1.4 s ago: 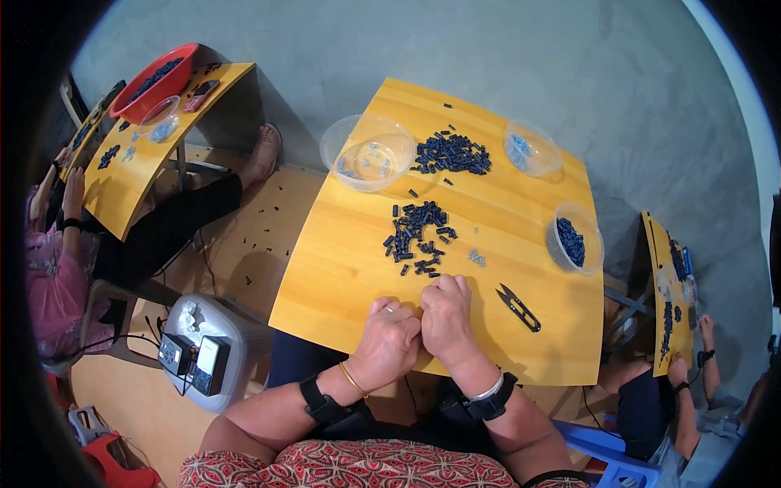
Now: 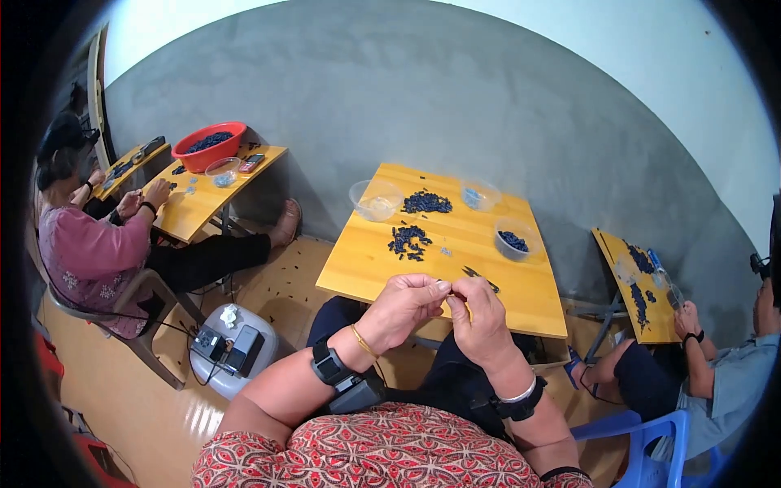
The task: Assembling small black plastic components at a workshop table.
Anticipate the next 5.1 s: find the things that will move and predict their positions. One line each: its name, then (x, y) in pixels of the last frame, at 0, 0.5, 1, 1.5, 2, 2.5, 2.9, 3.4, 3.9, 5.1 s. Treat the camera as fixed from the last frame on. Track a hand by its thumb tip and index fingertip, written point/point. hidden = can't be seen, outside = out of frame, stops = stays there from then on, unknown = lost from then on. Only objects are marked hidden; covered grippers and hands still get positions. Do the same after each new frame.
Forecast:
small black plastic component: (449, 290) (458, 298) (452, 296) (447, 297) (446, 286) (429, 284) hidden hidden hidden (434, 275)
left hand: (439, 285)/(443, 296) (445, 295)/(451, 305) (439, 303)/(445, 303) (433, 302)/(437, 304) (433, 297)/(443, 292) (427, 289)/(426, 285) (423, 300)/(424, 300) (422, 302)/(424, 302) (428, 290)/(425, 292) (425, 277)/(429, 285)
right hand: (452, 301)/(456, 291) (465, 299)/(466, 296) (468, 298)/(464, 292) (457, 300)/(456, 291) (454, 293)/(456, 288) (440, 290)/(440, 285) (433, 286)/(429, 284) (428, 288)/(429, 292) (443, 283)/(439, 281) (445, 283)/(447, 268)

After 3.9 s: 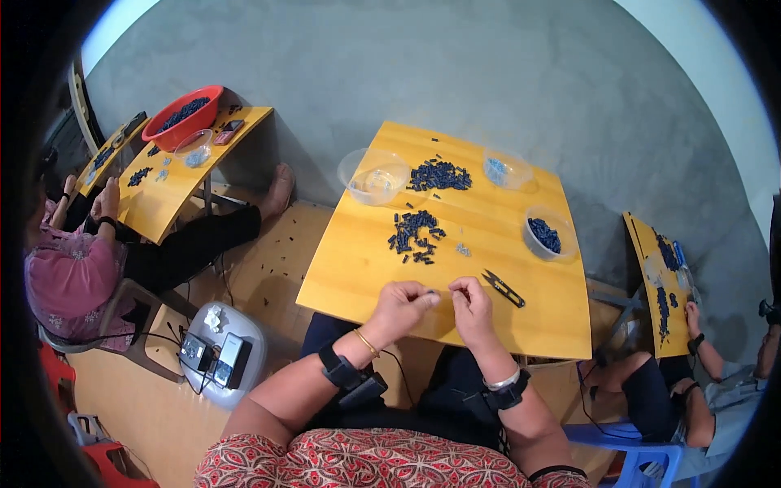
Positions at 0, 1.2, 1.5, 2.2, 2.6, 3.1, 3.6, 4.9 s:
small black plastic component: hidden (445, 300) (463, 295) hidden hidden hidden hidden hidden
left hand: (436, 306)/(433, 306) (433, 304)/(437, 312) (432, 308)/(436, 316) (419, 311)/(423, 312) (418, 300)/(421, 301) (400, 305)/(404, 306) (401, 309)/(408, 308) (426, 309)/(425, 306)
right hand: (455, 294)/(451, 291) (459, 308)/(463, 288) (465, 301)/(466, 294) (490, 319)/(489, 317) (487, 316)/(487, 314) (486, 326)/(485, 324) (488, 333)/(487, 329) (441, 260)/(440, 257)

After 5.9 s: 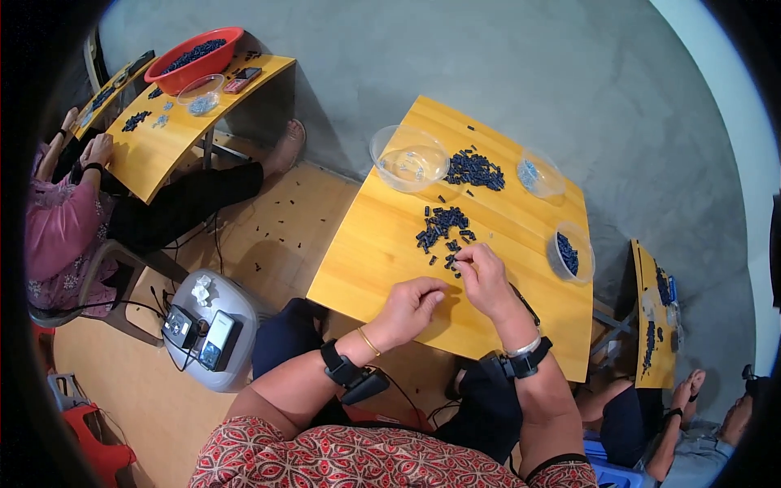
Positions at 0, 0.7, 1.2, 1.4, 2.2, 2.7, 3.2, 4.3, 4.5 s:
small black plastic component: (455, 260) (432, 286) (433, 284) (431, 283) (477, 286) (472, 281) (466, 279) (467, 286) (468, 287)
tiny light blue insert: hidden hidden hidden hidden (497, 287) (498, 299) (487, 295) (467, 292) (472, 290)
left hand: (441, 300)/(444, 294) (427, 290)/(435, 288) (425, 288)/(434, 288) (425, 285)/(435, 284) (469, 285)/(479, 284) (462, 279)/(472, 279) (456, 277)/(467, 275) (456, 283)/(465, 288) (462, 290)/(471, 286)
right hand: (458, 267)/(461, 261) (496, 262)/(496, 258) (487, 239)/(491, 236) (492, 246)/(495, 243) (498, 290)/(502, 286) (496, 302)/(500, 298) (488, 300)/(493, 295) (471, 297)/(476, 293) (475, 292)/(480, 289)

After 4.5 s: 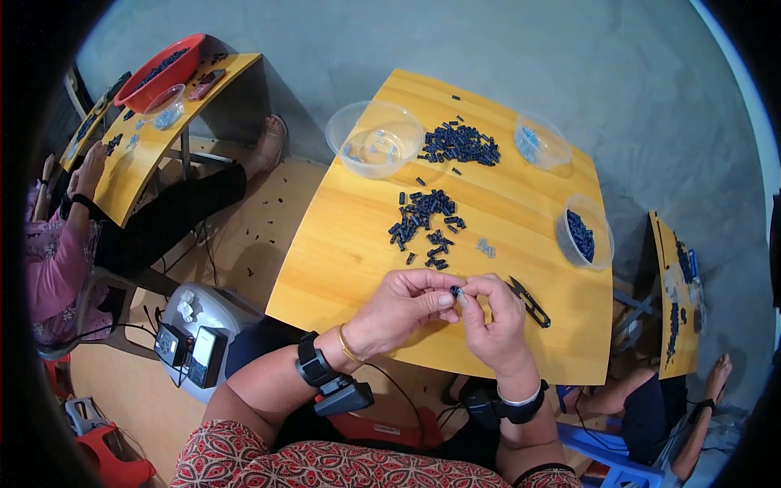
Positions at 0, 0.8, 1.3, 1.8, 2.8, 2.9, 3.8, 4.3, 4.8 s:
small black plastic component: (454, 290) (458, 297) (456, 305) (456, 308) (445, 306) (444, 306) (440, 297) stops
small black plastic plug: hidden hidden hidden hidden hidden hidden hidden (464, 270) (459, 298)
left hand: (446, 295)/(458, 289) (448, 300)/(458, 296) (447, 305)/(455, 306) (448, 307)/(453, 310) (438, 304)/(445, 303) (436, 304)/(444, 303) (428, 298)/(439, 297) stops
right hand: (464, 297)/(469, 293) (475, 305)/(480, 300) (472, 320)/(471, 312) (467, 313)/(470, 309) (463, 323)/(458, 310) (460, 323)/(455, 312) (447, 276)/(450, 268) (465, 282)/(465, 270) (465, 301)/(463, 295)

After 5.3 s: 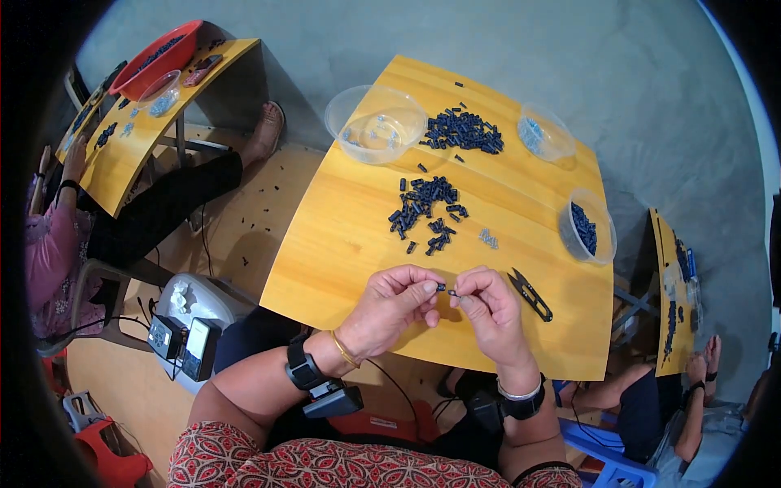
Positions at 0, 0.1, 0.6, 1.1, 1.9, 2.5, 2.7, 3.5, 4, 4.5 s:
small black plastic component: (441, 288) (442, 289) (444, 292) (443, 302) (441, 293) (447, 313) (449, 313) hidden hidden hidden
left hand: (426, 287)/(439, 285) (426, 288)/(439, 286) (432, 293)/(442, 293) (437, 301)/(444, 305) (442, 305)/(448, 297) (439, 318)/(441, 313) (440, 319)/(443, 317) (435, 315)/(435, 318) (432, 312)/(432, 317) (438, 310)/(437, 311)
right hand: (456, 301)/(459, 294) (456, 301)/(459, 296) (455, 303)/(459, 300) (451, 308)/(453, 309) (454, 307)/(457, 303) (461, 320)/(459, 319) (464, 286)/(461, 277) (451, 282)/(447, 283) (450, 280)/(449, 287) (460, 282)/(456, 281)

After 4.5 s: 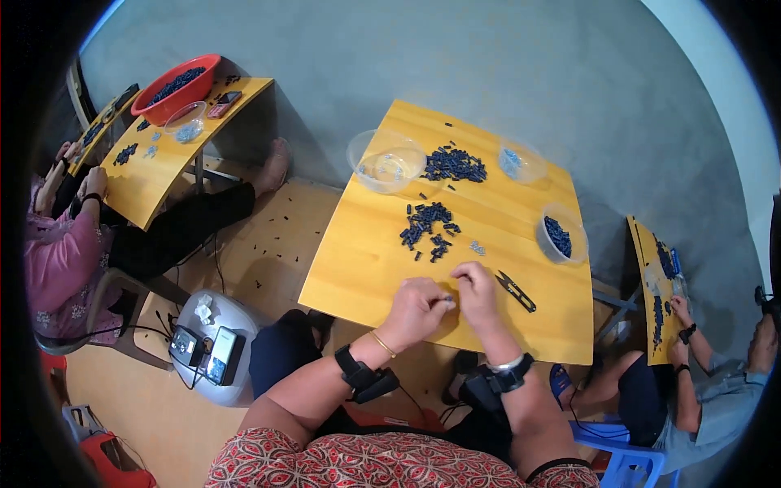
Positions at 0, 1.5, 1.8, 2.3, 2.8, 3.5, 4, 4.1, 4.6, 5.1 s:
small black plastic component: hidden hidden hidden hidden hidden (440, 225) (440, 251) (440, 259) (440, 292) (435, 285)
left hand: (439, 305)/(439, 305) (437, 288)/(442, 295) (443, 293)/(445, 299) (440, 301)/(440, 307) (440, 297)/(439, 305) (440, 297)/(442, 301) (439, 298)/(442, 300) (438, 298)/(438, 300) (433, 295)/(438, 293) (428, 286)/(435, 283)
right hand: (455, 284)/(451, 283) (496, 286)/(497, 281) (569, 233)/(571, 230) (464, 234)/(461, 230) (461, 236)/(455, 229) (445, 230)/(448, 227) (449, 302)/(450, 299) (463, 292)/(464, 289) (480, 265)/(481, 262) (477, 274)/(477, 270)

